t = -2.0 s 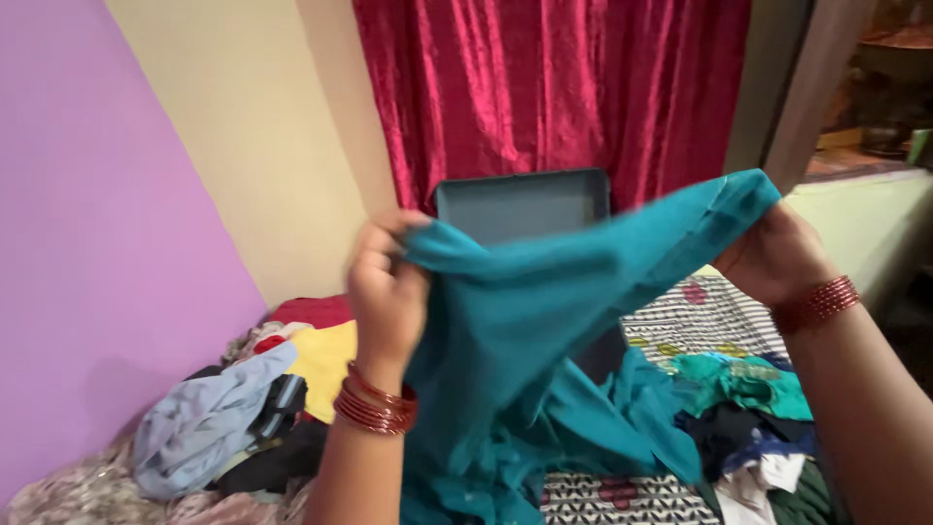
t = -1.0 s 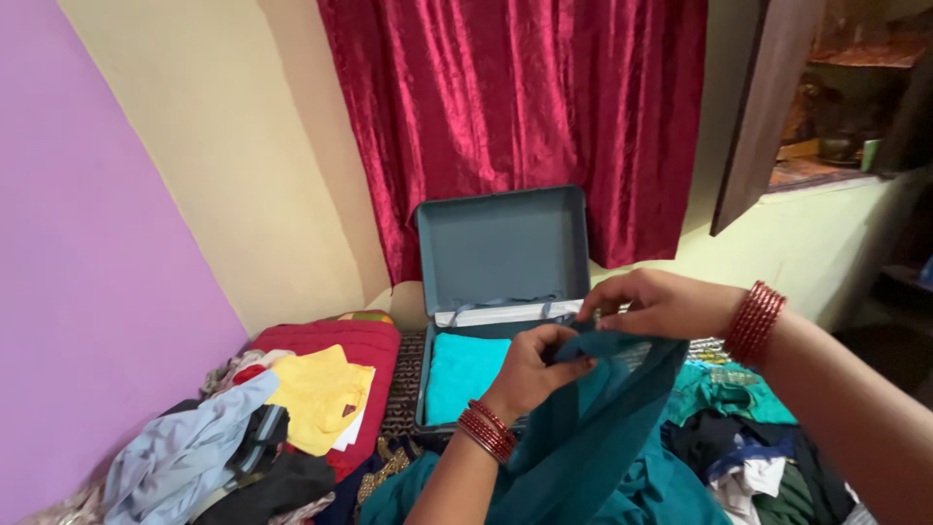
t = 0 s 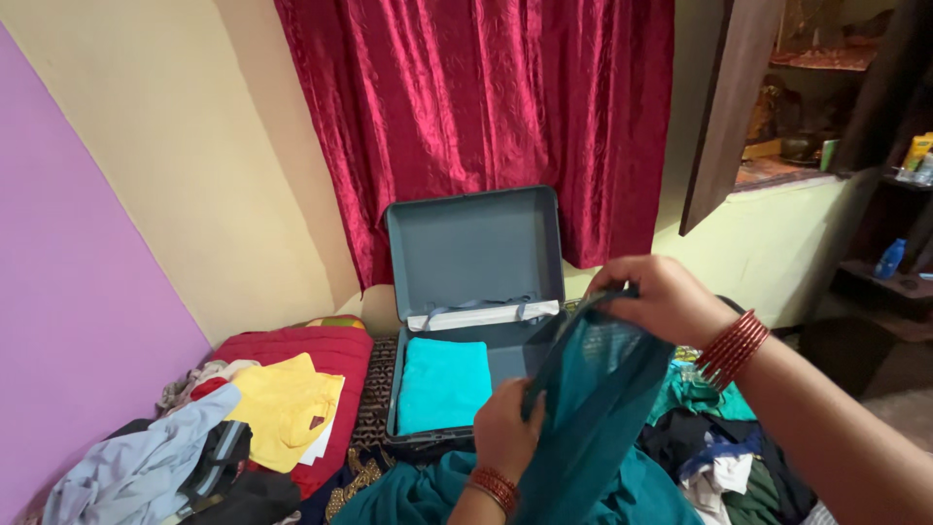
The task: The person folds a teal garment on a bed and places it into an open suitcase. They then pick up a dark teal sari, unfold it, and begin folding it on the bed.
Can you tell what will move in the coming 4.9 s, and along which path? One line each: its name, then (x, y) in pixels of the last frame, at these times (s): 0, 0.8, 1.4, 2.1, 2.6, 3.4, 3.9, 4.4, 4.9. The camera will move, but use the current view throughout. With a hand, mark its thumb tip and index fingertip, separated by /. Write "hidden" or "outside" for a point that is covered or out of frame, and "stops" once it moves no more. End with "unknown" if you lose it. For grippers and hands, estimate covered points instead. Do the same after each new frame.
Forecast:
dark teal sari: (583, 445) (583, 449) (550, 482) (593, 468) outside (572, 498) (628, 492) outside (557, 503)
left hand: (542, 395)/(532, 384) (493, 338)/(491, 336) (534, 381)/(524, 359) (478, 416)/(478, 415) (568, 418)/(567, 413) (512, 489)/(504, 472) (503, 462)/(500, 455) (555, 431)/(546, 419) (527, 476)/(524, 456)
right hand: (606, 309)/(594, 292) (688, 346)/(694, 327) (544, 357)/(533, 345) (710, 270)/(699, 265) (574, 451)/(560, 405) (592, 324)/(568, 321) (738, 259)/(727, 252) (560, 453)/(550, 418) (563, 360)/(538, 347)

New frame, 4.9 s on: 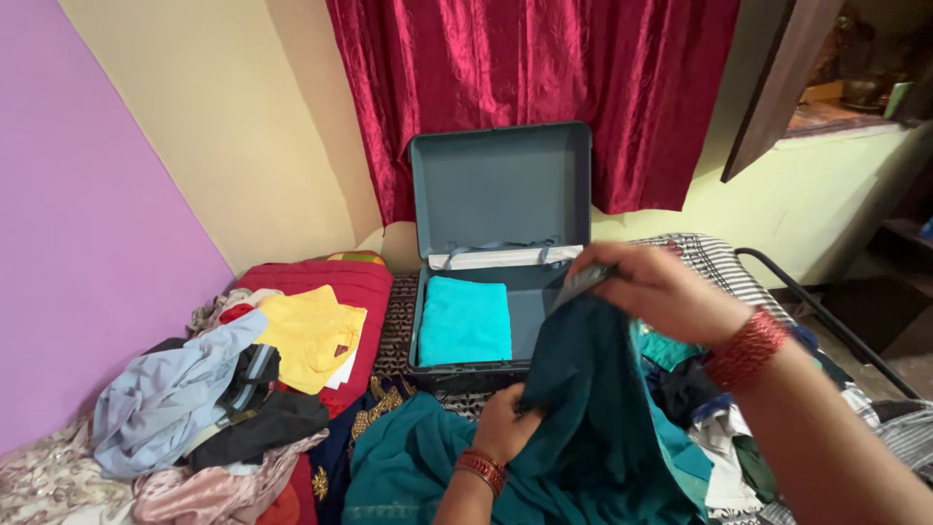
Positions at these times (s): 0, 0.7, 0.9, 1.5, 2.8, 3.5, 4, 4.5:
dark teal sari: (576, 430) (619, 427) (595, 427) (569, 479) (653, 437) (670, 423) (596, 455) (600, 490)
left hand: (543, 407)/(540, 389) (459, 375)/(457, 372) (448, 337)/(447, 332) (570, 378)/(562, 371) (621, 413)/(624, 375) (586, 382)/(581, 384) (569, 338)/(562, 335) (597, 425)/(587, 412)
right hand: (597, 293)/(572, 279) (797, 225)/(780, 221) (751, 264)/(746, 257) (565, 404)/(552, 363) (719, 283)/(697, 283) (808, 271)/(786, 268) (679, 371)/(678, 338) (614, 422)/(611, 411)

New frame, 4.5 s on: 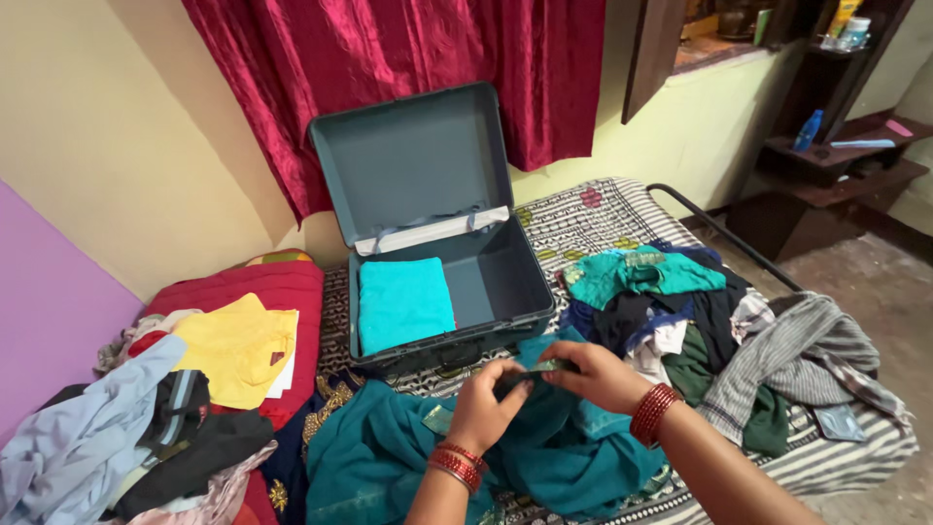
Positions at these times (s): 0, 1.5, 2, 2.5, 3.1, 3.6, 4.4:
dark teal sari: (542, 445) (560, 428) (525, 442) (529, 426) (545, 428) (594, 408) (674, 369)
left hand: (531, 384)/(521, 374) (491, 357)/(491, 353) (518, 359)/(526, 345) (511, 353)/(517, 349) (523, 343)/(527, 342) (572, 315)/(574, 314) (663, 288)/(660, 282)
right hand: (547, 379)/(544, 368) (680, 321)/(682, 300) (532, 375)/(526, 347) (552, 360)/(548, 359) (583, 373)/(579, 379) (637, 359)/(630, 370) (729, 298)/(724, 312)

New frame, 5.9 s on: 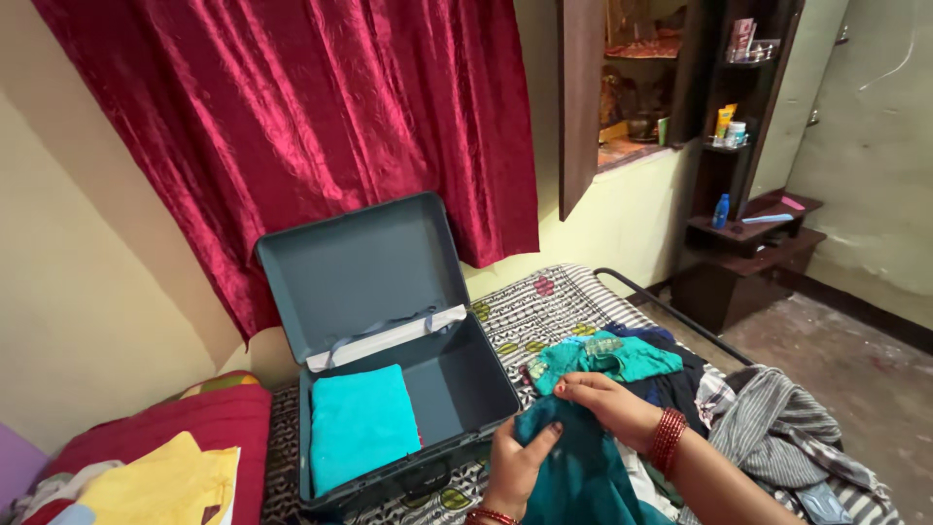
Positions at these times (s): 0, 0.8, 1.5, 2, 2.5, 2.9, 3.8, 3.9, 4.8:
dark teal sari: (571, 474) (582, 463) (556, 516) outside outside outside outside outside outside
left hand: (560, 426)/(558, 420) (560, 400)/(554, 402) (529, 433)/(520, 427) (495, 460)/(493, 449) (505, 481)/(506, 474) outside/(573, 522) outside outside outside/(399, 512)
right hand: (561, 390)/(554, 398) (560, 377)/(560, 389) (523, 403)/(533, 411) (524, 412)/(531, 426) (578, 464)/(583, 480) outside outside outside outside

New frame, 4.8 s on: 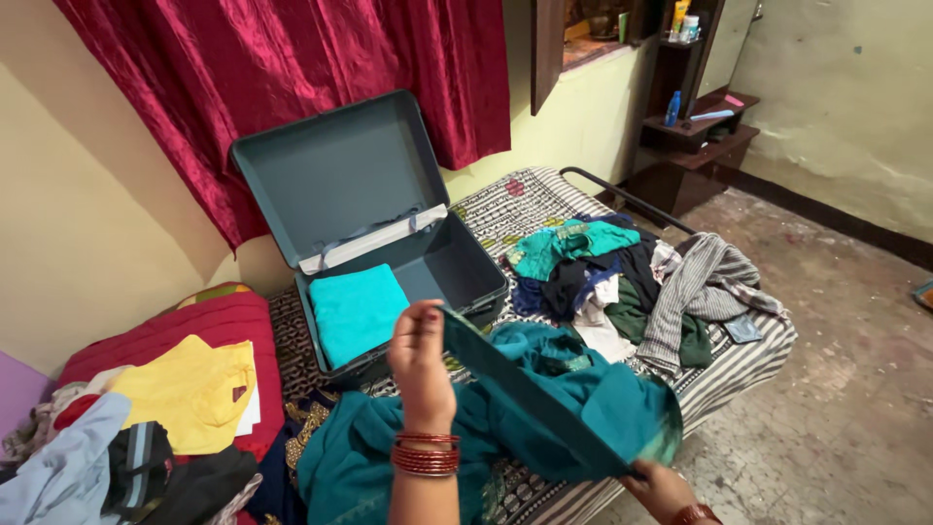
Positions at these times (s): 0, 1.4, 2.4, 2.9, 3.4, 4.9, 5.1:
dark teal sari: (510, 416) (565, 423) (542, 363) (510, 389) (432, 425) (483, 277) (482, 271)
left hand: (433, 313)/(436, 307) (561, 347)/(564, 345) (460, 164)/(472, 159) (366, 179)/(371, 170) (168, 282)/(172, 268) (300, 257)/(302, 254) (387, 222)/(391, 219)
right hand: (618, 478)/(623, 470) (573, 334)/(577, 330) (620, 376)/(626, 373) (603, 451)/(605, 441) (613, 379)/(605, 378) (582, 167)/(581, 172) (522, 181)/(520, 187)

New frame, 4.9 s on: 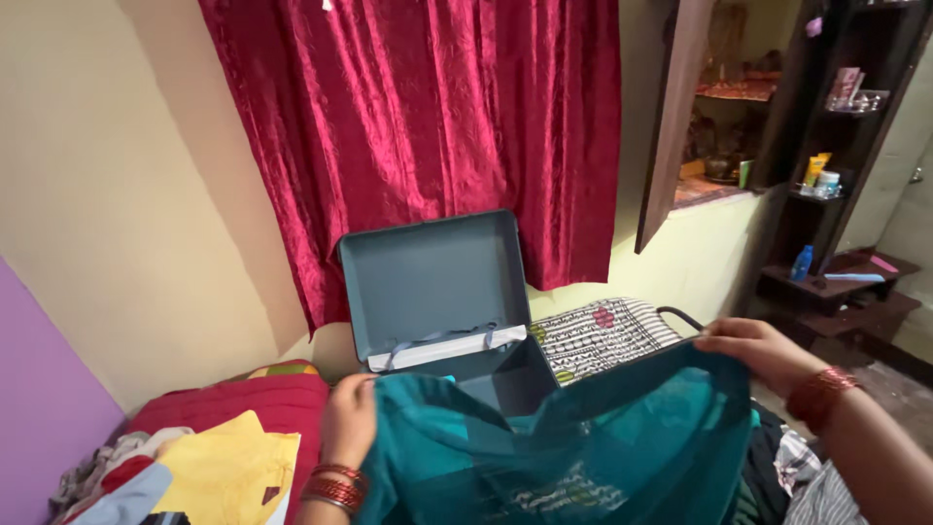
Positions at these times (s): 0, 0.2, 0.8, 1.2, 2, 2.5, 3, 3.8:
dark teal sari: (561, 452) (562, 449) (561, 453) (548, 466) (516, 489) (515, 490) (530, 459) (535, 478)
left hand: (368, 380)/(371, 376) (465, 368)/(469, 364) (534, 354)/(539, 350) (516, 324)/(522, 323) (354, 294)/(363, 286) (249, 368)/(257, 361) (238, 375)/(247, 370) (441, 380)/(443, 368)
right hand: (701, 343)/(697, 347) (625, 347)/(620, 350) (556, 358)/(547, 356) (576, 400)/(579, 397) (675, 473)/(676, 463) (693, 367)/(680, 367) (694, 304)/(689, 310) (628, 391)/(626, 377)

